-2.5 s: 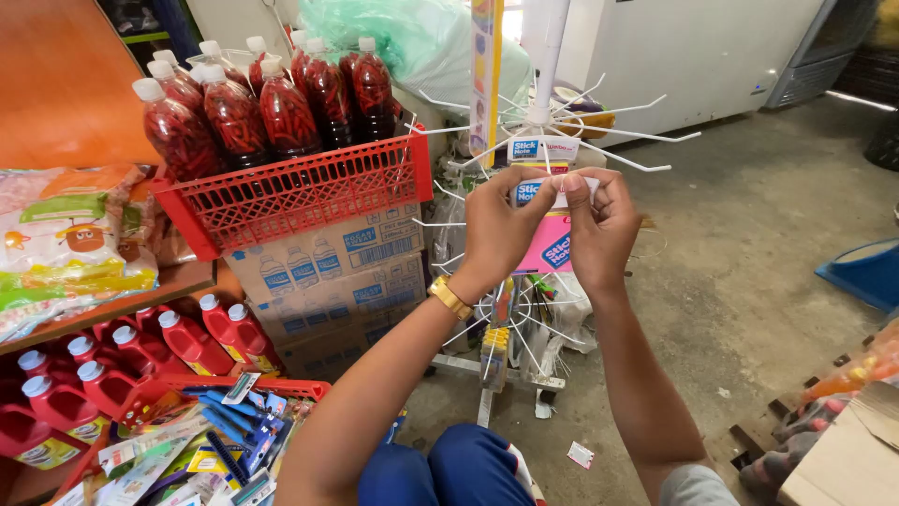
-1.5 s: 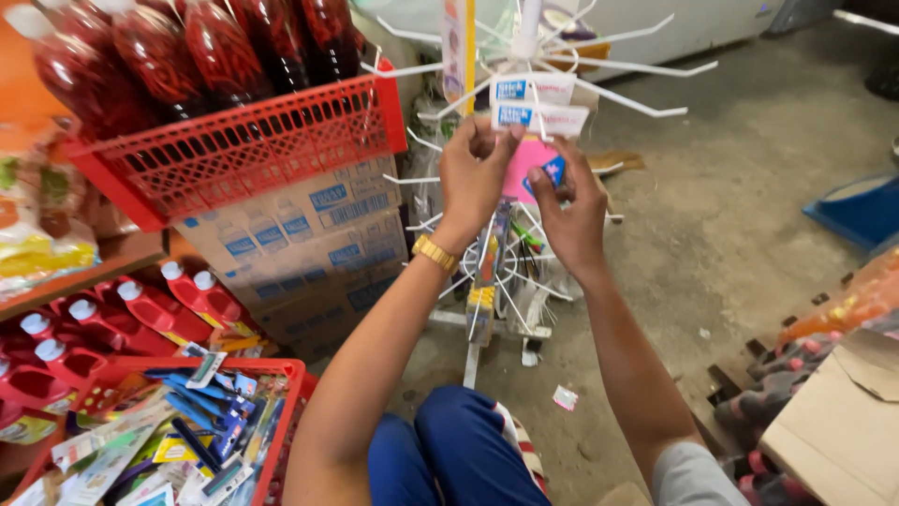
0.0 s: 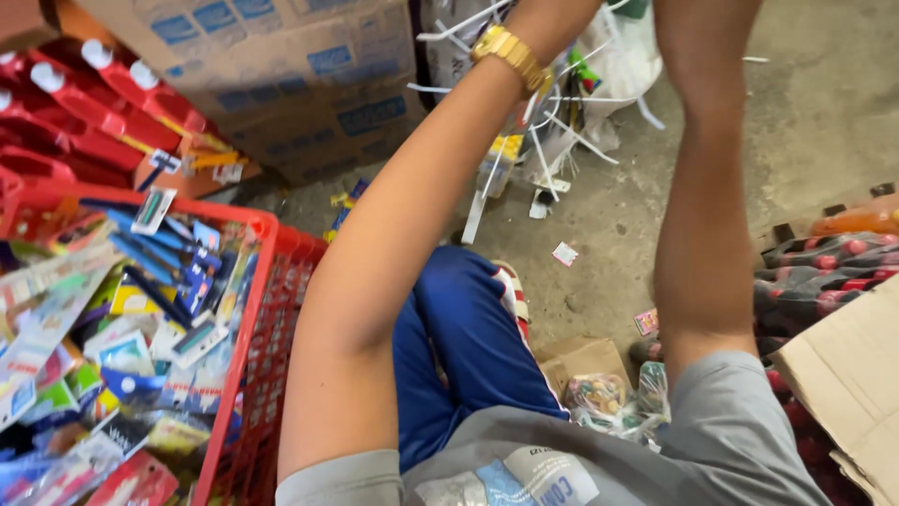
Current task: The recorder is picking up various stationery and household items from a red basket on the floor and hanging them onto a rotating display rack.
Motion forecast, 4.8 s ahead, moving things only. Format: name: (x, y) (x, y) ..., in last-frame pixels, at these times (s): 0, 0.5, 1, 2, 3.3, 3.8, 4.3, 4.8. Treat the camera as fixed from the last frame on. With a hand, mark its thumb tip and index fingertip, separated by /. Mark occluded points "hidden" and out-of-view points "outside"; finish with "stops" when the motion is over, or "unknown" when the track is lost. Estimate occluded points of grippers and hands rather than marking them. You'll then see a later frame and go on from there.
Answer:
pink Stick Note pack: hidden (6, 368) (6, 368) (58, 353) (99, 360) (90, 359) (117, 330) (483, 122)

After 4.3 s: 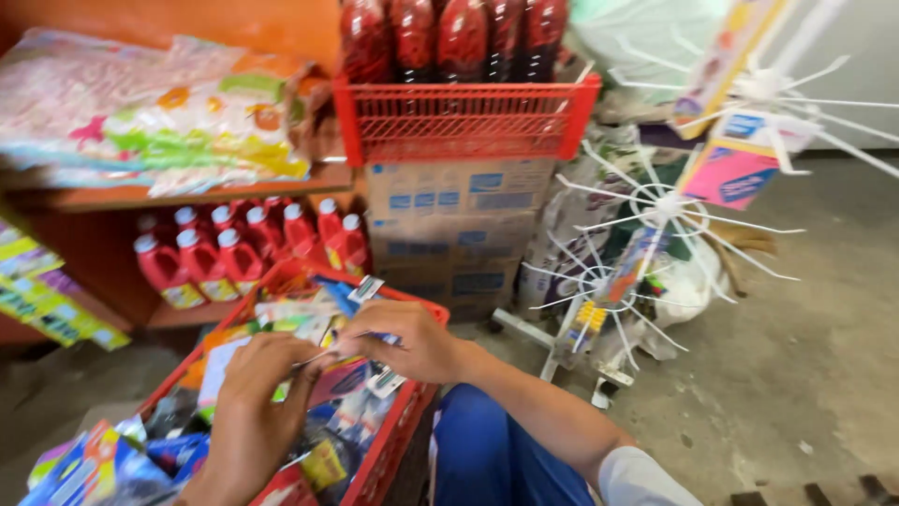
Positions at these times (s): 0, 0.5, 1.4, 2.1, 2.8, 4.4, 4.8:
pink Stick Note pack: (329, 351) (614, 263) (745, 214) (737, 204) (739, 170) hidden hidden
left hand: (324, 366)/(319, 355) (629, 242)/(622, 225) (771, 171)/(755, 162) (725, 183)/(700, 171) (714, 153)/(721, 135) (435, 301)/(445, 279) (250, 386)/(254, 372)
right hand: (350, 351)/(344, 342) (661, 231)/(652, 229) (804, 179)/(781, 179) (752, 204)/(769, 190) (742, 188)/(780, 146) (595, 266)/(596, 256) (330, 386)/(316, 382)

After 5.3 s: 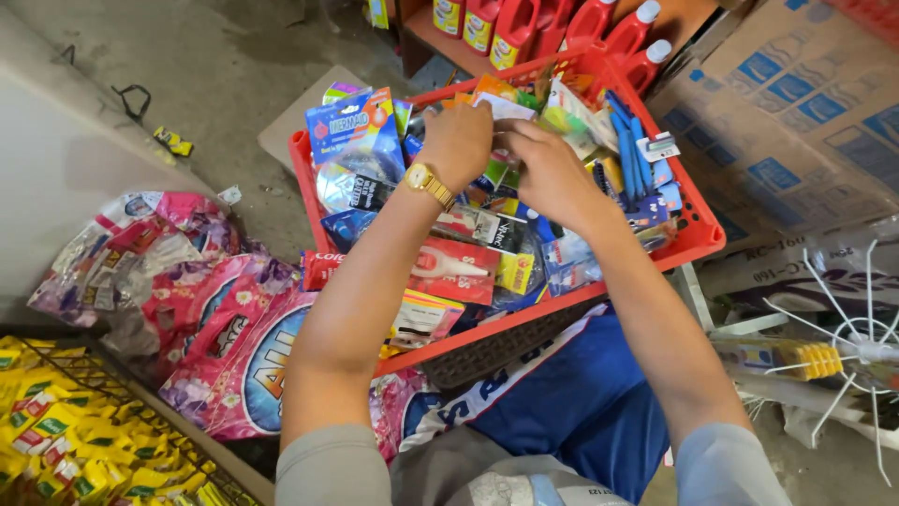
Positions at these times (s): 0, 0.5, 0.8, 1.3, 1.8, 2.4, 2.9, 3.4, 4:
pink-green Paste sticky notes pack: (500, 129) (503, 134) (507, 131) (532, 116) (537, 149) (540, 154) (542, 147) (757, 193) outside
left hand: (483, 135)/(477, 123) (487, 105)/(488, 88) (503, 95)/(520, 79) (533, 83)/(519, 82) (550, 116)/(541, 109) (550, 112)/(543, 111) (552, 106)/(549, 96) (717, 148)/(715, 127) outside
right hand: (527, 170)/(497, 140) (508, 191)/(503, 126) (529, 148)/(532, 119) (574, 111)/(574, 103) (575, 114)/(571, 111) (560, 127)/(553, 119) (563, 121)/(560, 113) (754, 166)/(757, 148) outside

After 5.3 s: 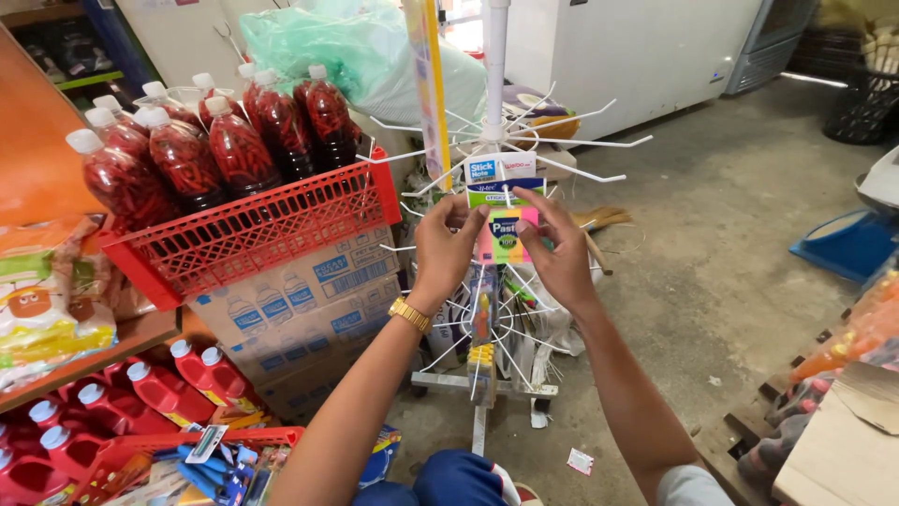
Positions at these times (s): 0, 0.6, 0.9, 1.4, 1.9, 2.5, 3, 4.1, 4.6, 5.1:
pink-green Paste sticky notes pack: (504, 222) (503, 204) (504, 198) (513, 193) stops
left hand: (485, 206)/(480, 204) (480, 196)/(473, 198) (482, 204)/(476, 204) (468, 230)/(466, 214) (217, 418)/(215, 405) outside outside outside outside outside
right hand: (518, 226)/(518, 189) (514, 216)/(521, 176) (510, 227)/(525, 179) (539, 249)/(555, 205) (464, 309)/(463, 298) outside outside outside outside outside

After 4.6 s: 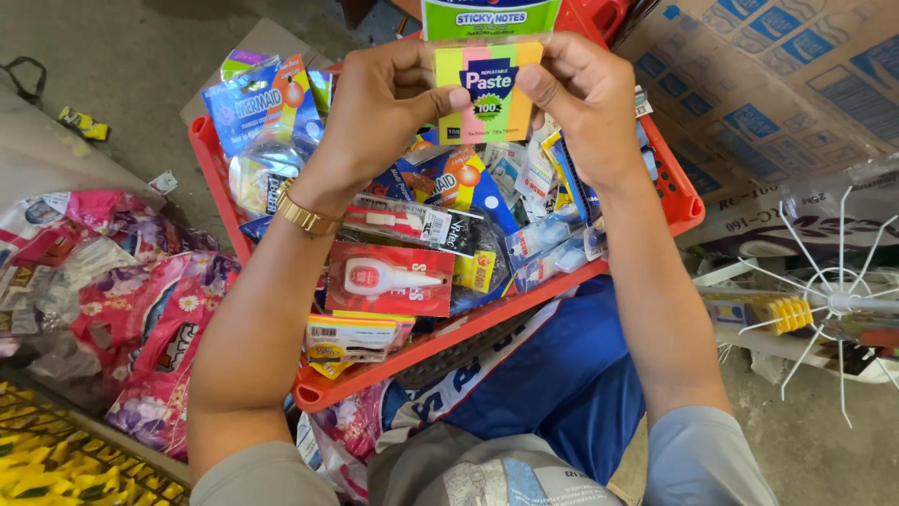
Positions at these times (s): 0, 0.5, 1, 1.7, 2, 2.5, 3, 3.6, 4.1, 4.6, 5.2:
yellow striped Paste sticky notes pack: (487, 70) (495, 80) (466, 104) (456, 109) (466, 110) (468, 117) (633, 148) outside outside outside outside
left hand: (465, 97)/(465, 69) (474, 106)/(477, 81) (452, 64)/(455, 54) (451, 61)/(446, 57) (465, 64)/(460, 58) (475, 84)/(472, 75) (668, 118)/(665, 96) outside outside outside outside
right hand: (525, 72)/(514, 51) (540, 65)/(520, 48) (505, 100)/(491, 85) (496, 117)/(483, 95) (498, 98)/(487, 74) (498, 103)/(493, 83) (685, 137)/(688, 116) outside outside outside outside

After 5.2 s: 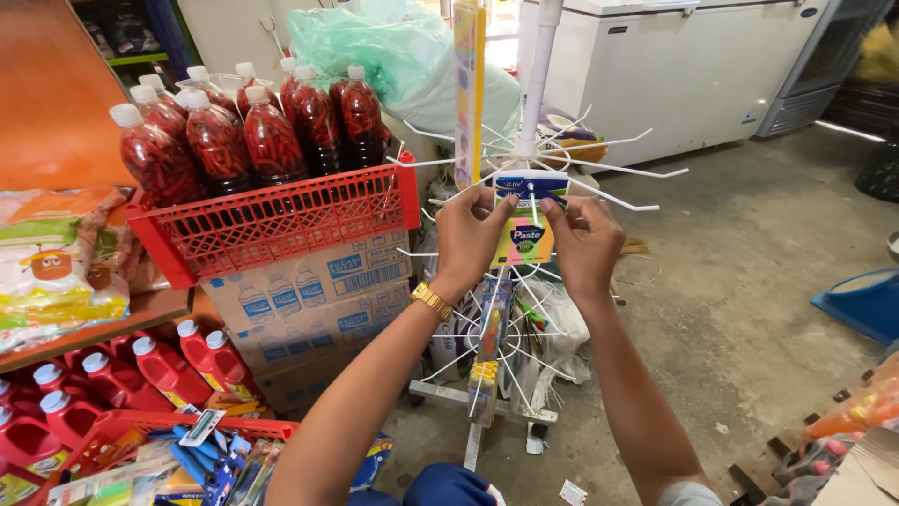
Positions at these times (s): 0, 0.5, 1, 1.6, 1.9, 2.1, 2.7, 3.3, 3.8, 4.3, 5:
green and purple carded pack: (129, 499) (129, 499) (129, 499) (129, 499) (129, 499) (129, 499) outside outside outside outside outside
left hand: (515, 199)/(500, 207) (510, 199)/(497, 208) (498, 221)/(489, 216) (256, 366)/(240, 363) (62, 498)/(51, 503) outside outside outside outside outside outside
right hand: (547, 203)/(554, 203) (543, 198)/(558, 209) (560, 208)/(576, 201) (475, 290)/(465, 296) (265, 349)/(266, 337) (134, 442)/(126, 444) outside/(152, 505) outside outside outside outside

